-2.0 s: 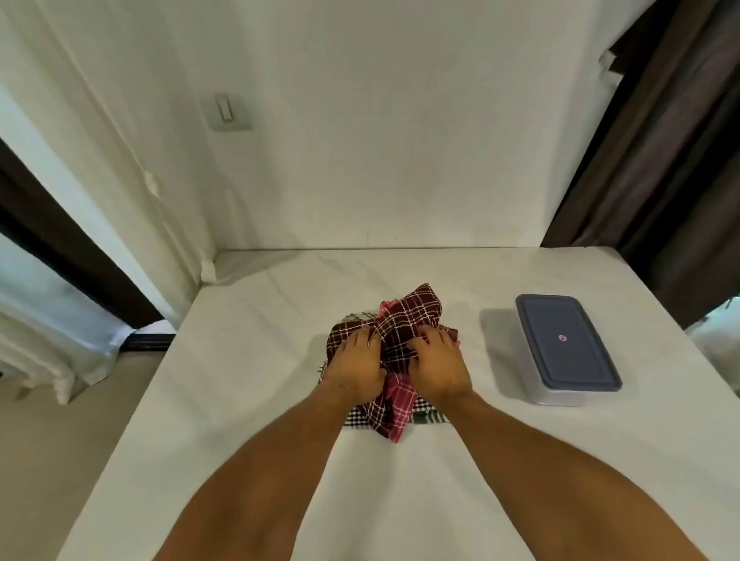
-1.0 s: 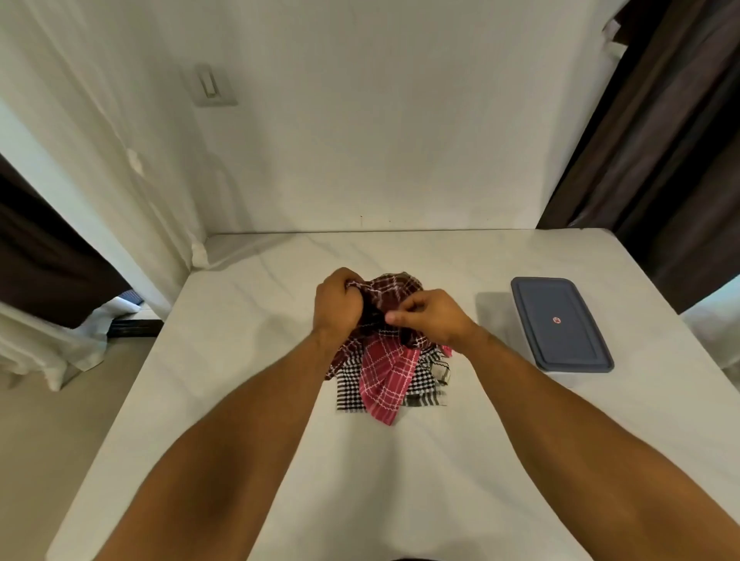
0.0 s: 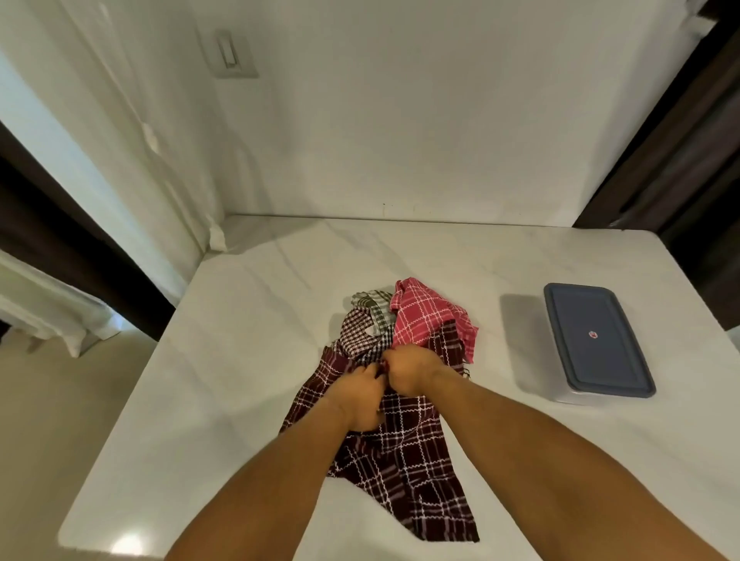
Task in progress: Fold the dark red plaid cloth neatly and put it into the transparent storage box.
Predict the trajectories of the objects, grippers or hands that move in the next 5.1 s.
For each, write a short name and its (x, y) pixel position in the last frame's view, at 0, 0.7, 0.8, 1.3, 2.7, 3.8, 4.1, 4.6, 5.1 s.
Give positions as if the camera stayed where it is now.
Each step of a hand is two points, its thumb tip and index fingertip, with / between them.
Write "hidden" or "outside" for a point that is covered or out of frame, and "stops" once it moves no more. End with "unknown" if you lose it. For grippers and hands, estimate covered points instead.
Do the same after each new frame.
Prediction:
dark red plaid cloth: (395, 442) (390, 409) (386, 412) (385, 446) (384, 437) stops
left hand: (380, 417)/(386, 377) (360, 471)/(374, 398) (358, 483)/(373, 400) (345, 464)/(338, 401) (316, 512)/(335, 492) (368, 485)/(368, 470) (386, 492)/(369, 469) (350, 468)/(358, 463) (343, 486)/(327, 477)
right hand: (393, 374)/(392, 370) (390, 331)/(385, 306) (380, 348)/(379, 324) (447, 440)/(455, 436) (406, 537)/(398, 526) (399, 499)/(415, 508) (394, 497)/(408, 498) (425, 529)/(424, 520) (484, 476)/(475, 471)

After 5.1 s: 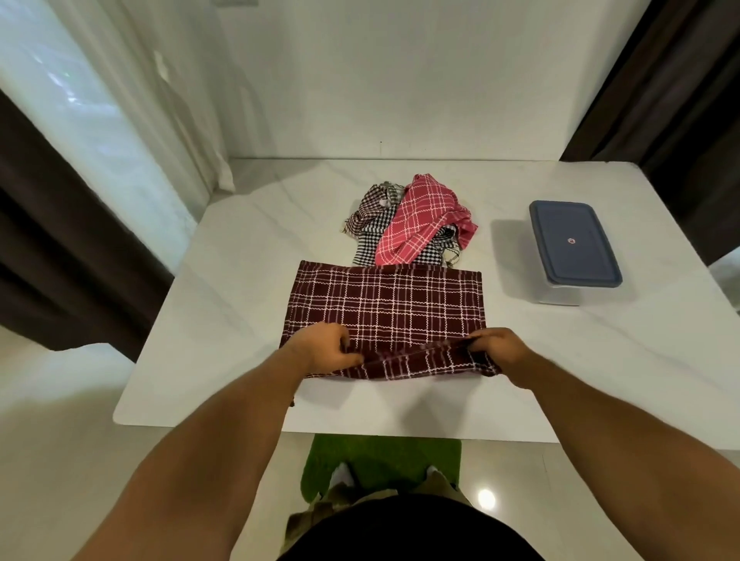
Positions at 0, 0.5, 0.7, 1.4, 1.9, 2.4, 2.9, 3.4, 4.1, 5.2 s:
dark red plaid cloth: (387, 320) (391, 327) (391, 339) (403, 372) (400, 364) (399, 363) (395, 359) (391, 355) (396, 285) (405, 278)
left hand: (355, 358)/(341, 355) (316, 352)/(321, 355) (334, 398)/(318, 388) (320, 374)/(316, 376) (300, 338)/(308, 341) (292, 326)/(298, 327) (300, 321)/(296, 321) (278, 315)/(288, 315) (280, 263)/(290, 253) (290, 293)/(306, 293)
right hand: (473, 349)/(465, 347) (495, 343)/(485, 346) (473, 371)/(476, 369) (496, 361)/(497, 362) (493, 318)/(490, 325) (484, 314)/(485, 312) (472, 305)/(465, 300) (464, 296)/(469, 301) (499, 261)/(497, 263) (514, 306)/(504, 301)

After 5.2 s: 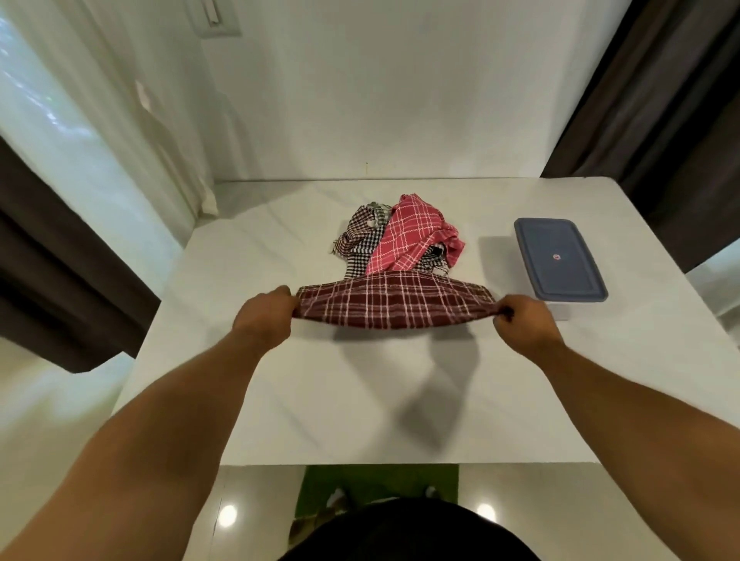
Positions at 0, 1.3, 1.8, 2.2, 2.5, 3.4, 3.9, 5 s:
dark red plaid cloth: (395, 301) (347, 366) (342, 351) (335, 356) (338, 363) (352, 367) (382, 290) (388, 373)
left hand: (279, 321)/(296, 319) (299, 375)/(307, 374) (303, 331)/(308, 346) (303, 341)/(297, 338) (306, 336)/(300, 317) (326, 321)/(322, 317) (344, 272)/(337, 266) (343, 417)/(348, 410)
right hand: (505, 325)/(495, 321) (357, 341)/(357, 323) (307, 395)/(301, 376) (324, 365)/(327, 366) (375, 336)/(376, 316) (407, 315)/(403, 313) (440, 255)/(430, 250) (442, 418)/(432, 411)

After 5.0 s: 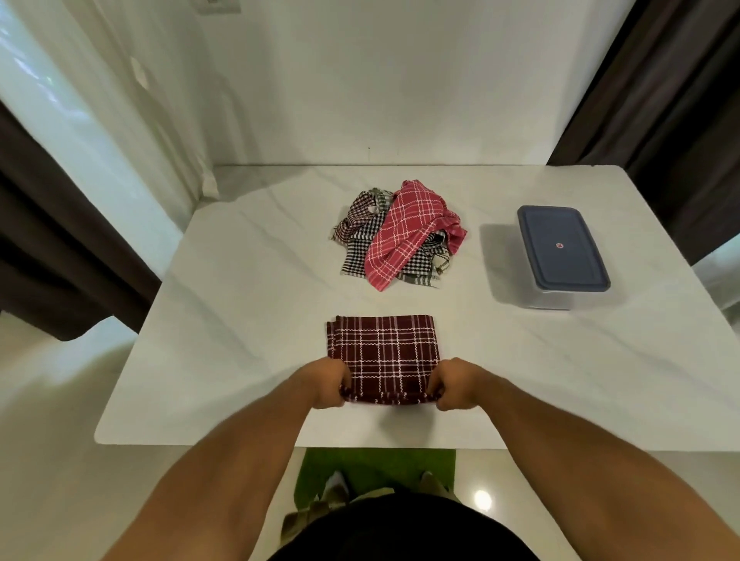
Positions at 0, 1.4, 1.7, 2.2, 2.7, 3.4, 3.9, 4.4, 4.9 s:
dark red plaid cloth: (385, 359) (384, 323) (385, 318) (379, 323) (397, 317) stops
blue-gray box lid: (561, 246) (561, 246) (561, 246) (561, 246) (561, 246) (561, 246) (560, 246) (569, 238) (625, 150)
left hand: (339, 400)/(345, 395) (342, 316)/(330, 315) (370, 334)/(370, 312) (361, 337)/(358, 306) (386, 327)/(387, 294) (520, 289)/(502, 261) (521, 290)/(522, 286) (520, 276)/(529, 275) (540, 282)/(528, 270)
right hand: (438, 404)/(429, 397) (430, 312)/(438, 312) (404, 321)/(404, 312) (398, 338)/(405, 313) (428, 325)/(438, 305) (535, 288)/(548, 255) (539, 284)/(543, 274) (550, 271)/(556, 254) (655, 177)/(663, 152)

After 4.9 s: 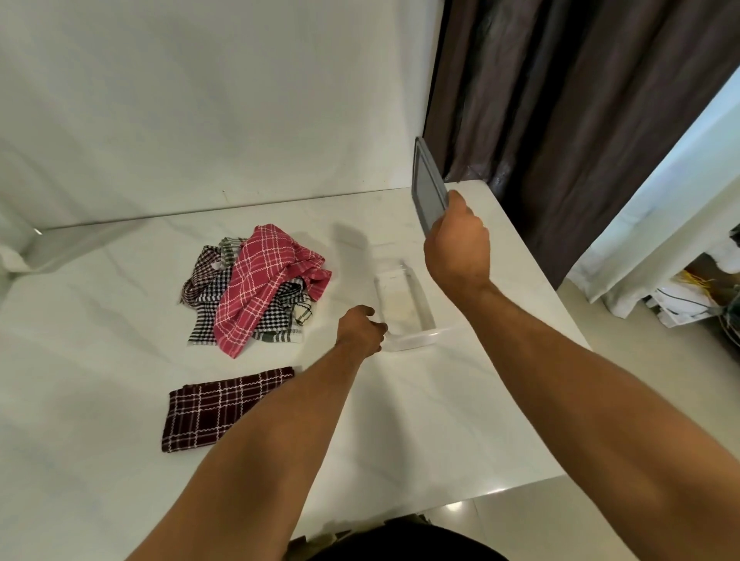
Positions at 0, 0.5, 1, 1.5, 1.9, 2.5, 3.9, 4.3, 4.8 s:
dark red plaid cloth: (220, 407) (220, 407) (220, 407) (219, 405) (250, 407) (343, 301) (405, 287) (404, 282) (406, 300)
blue-gray box lid: (429, 191) (326, 302) (334, 329) (339, 332) (337, 331) (334, 326) stops
left hand: (386, 328)/(376, 315) (276, 311)/(293, 322) (300, 342)/(301, 340) (252, 398)/(259, 372) (271, 394)/(270, 387) (332, 275)/(332, 271) (395, 317)/(397, 296) (402, 331)/(402, 290) (406, 323)/(397, 307)
right hand: (449, 221)/(454, 193) (358, 314)/(349, 301) (363, 344)/(363, 346) (342, 364)/(344, 366) (323, 382)/(322, 379) (366, 312)/(362, 306) (421, 315)/(417, 310) (415, 313)/(413, 304) (397, 292)/(398, 297)

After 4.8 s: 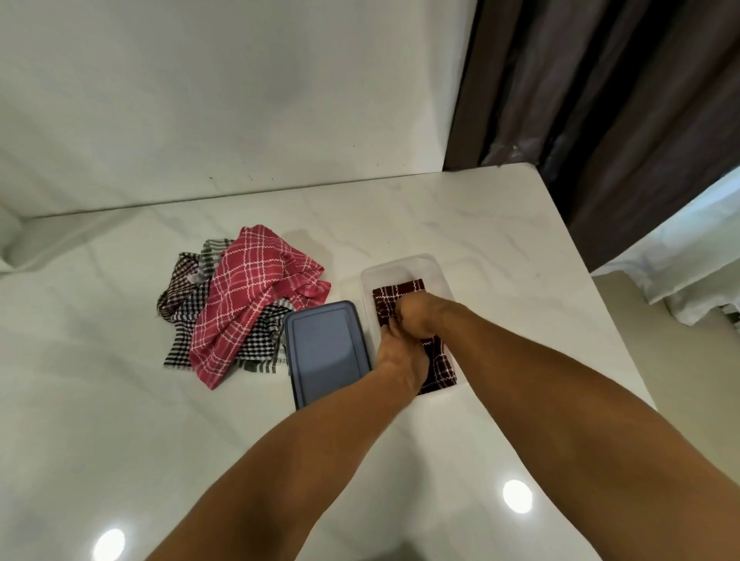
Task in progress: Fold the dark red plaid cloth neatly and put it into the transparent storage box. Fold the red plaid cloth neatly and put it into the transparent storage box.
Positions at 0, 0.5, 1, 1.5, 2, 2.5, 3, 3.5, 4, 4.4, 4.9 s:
dark red plaid cloth: (416, 335) (413, 333) (411, 334) (410, 337) (388, 337) stops
red plaid cloth: (249, 291) (249, 291) (249, 291) (249, 291) (249, 291) (249, 291) (250, 288) (221, 276) (172, 325) (161, 337) (201, 341)
left hand: (415, 361)/(406, 336) (413, 355)/(406, 332) (410, 353)/(394, 300) (411, 368)/(405, 304) (383, 341)/(382, 320) (232, 389)/(235, 357) (195, 373)/(191, 338) (153, 335)/(168, 331) (8, 333)/(46, 341) (66, 385)/(33, 349) (52, 372)/(62, 353)
right hand: (405, 322)/(407, 327) (405, 316)/(404, 299) (438, 372)/(400, 292) (432, 375)/(398, 299) (398, 314)/(394, 314) (269, 344)/(257, 335) (231, 333)/(226, 340) (181, 329)/(195, 320) (68, 382)/(105, 375) (107, 325)/(118, 327) (198, 381)/(196, 382)

